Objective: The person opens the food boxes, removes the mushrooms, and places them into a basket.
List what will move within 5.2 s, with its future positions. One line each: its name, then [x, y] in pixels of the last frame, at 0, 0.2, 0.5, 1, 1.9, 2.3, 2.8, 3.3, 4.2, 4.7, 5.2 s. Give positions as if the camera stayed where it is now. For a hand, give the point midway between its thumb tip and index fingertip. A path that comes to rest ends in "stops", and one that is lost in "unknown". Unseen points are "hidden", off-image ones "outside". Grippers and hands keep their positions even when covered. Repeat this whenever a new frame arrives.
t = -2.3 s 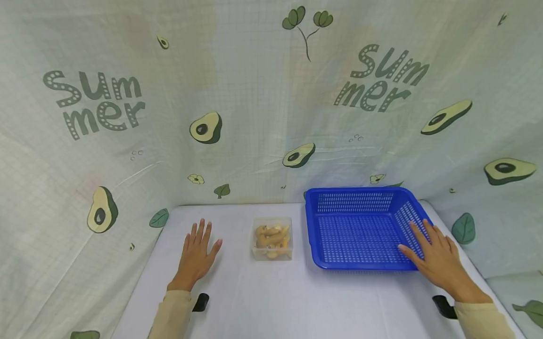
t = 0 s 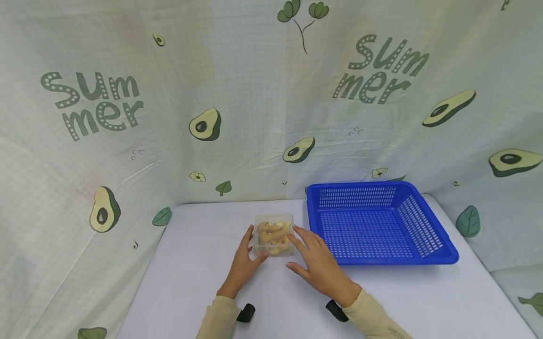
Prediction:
right hand: [289, 253] [279, 254] [275, 251] [272, 245] [270, 243] [270, 244] [269, 240] [269, 232] [276, 205] [278, 204] [277, 210]

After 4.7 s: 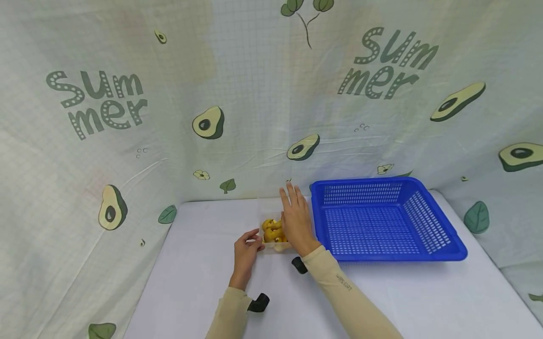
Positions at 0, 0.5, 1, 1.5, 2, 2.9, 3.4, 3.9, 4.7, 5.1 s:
large brown mushroom: [273, 234] [273, 234] [273, 234] [272, 234] [272, 231] [317, 208] [342, 200] [345, 199] [332, 223] [332, 223]
right hand: [283, 201] [281, 208] [279, 232] [278, 234] [278, 232] [326, 210] [351, 200] [353, 199] [351, 200] [337, 206]

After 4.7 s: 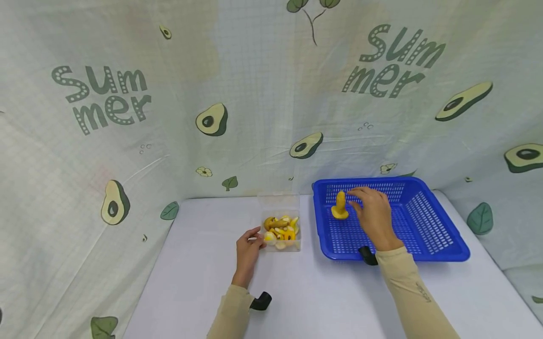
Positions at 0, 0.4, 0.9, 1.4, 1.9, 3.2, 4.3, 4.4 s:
large brown mushroom: [276, 223] [276, 223] [276, 223] [276, 223] [272, 223] [306, 208] [340, 200] [339, 201]
right hand: [354, 199] [339, 205] [297, 226] [280, 229] [278, 228] [314, 209] [350, 202] [350, 200]

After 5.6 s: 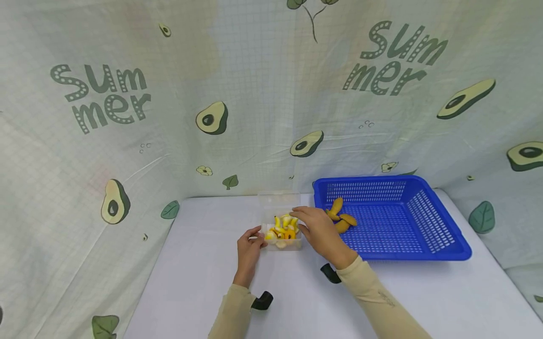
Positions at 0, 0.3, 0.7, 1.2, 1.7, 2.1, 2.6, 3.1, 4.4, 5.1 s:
small yellow chanterelle mushroom: [271, 235] [271, 235] [271, 235] [270, 236] [270, 233] [268, 233] [276, 218] [312, 206] [348, 233] [351, 233]
right hand: [296, 224] [281, 231] [274, 236] [270, 240] [267, 240] [267, 236] [274, 221] [313, 210] [339, 213] [308, 220]

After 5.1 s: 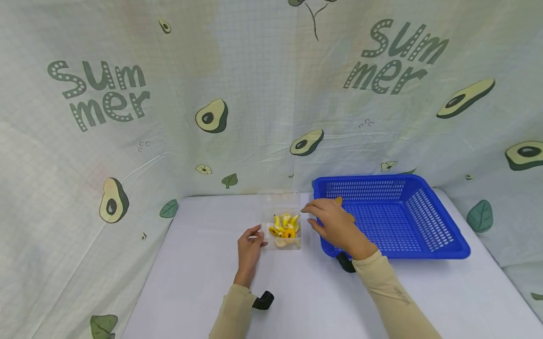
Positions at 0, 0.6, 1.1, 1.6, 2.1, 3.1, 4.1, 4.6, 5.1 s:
small yellow chanterelle mushroom: hidden hidden hidden hidden [277, 235] [275, 233] [276, 234] [277, 226] [306, 213]
right hand: [308, 219] [285, 228] [281, 234] [275, 236] [274, 233] [277, 236] [276, 234] [280, 228] [313, 214]

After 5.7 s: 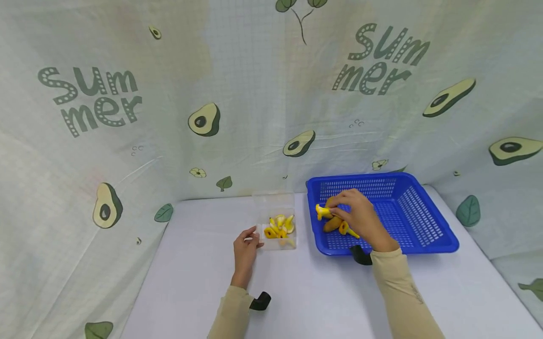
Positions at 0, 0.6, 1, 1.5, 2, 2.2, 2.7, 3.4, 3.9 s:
small yellow chanterelle mushroom: [324, 212] [328, 216] [327, 221] [338, 240] stops
right hand: [333, 212] [340, 217] [337, 220] [334, 220] [301, 221] [287, 225] [272, 232] [270, 234] [271, 229]

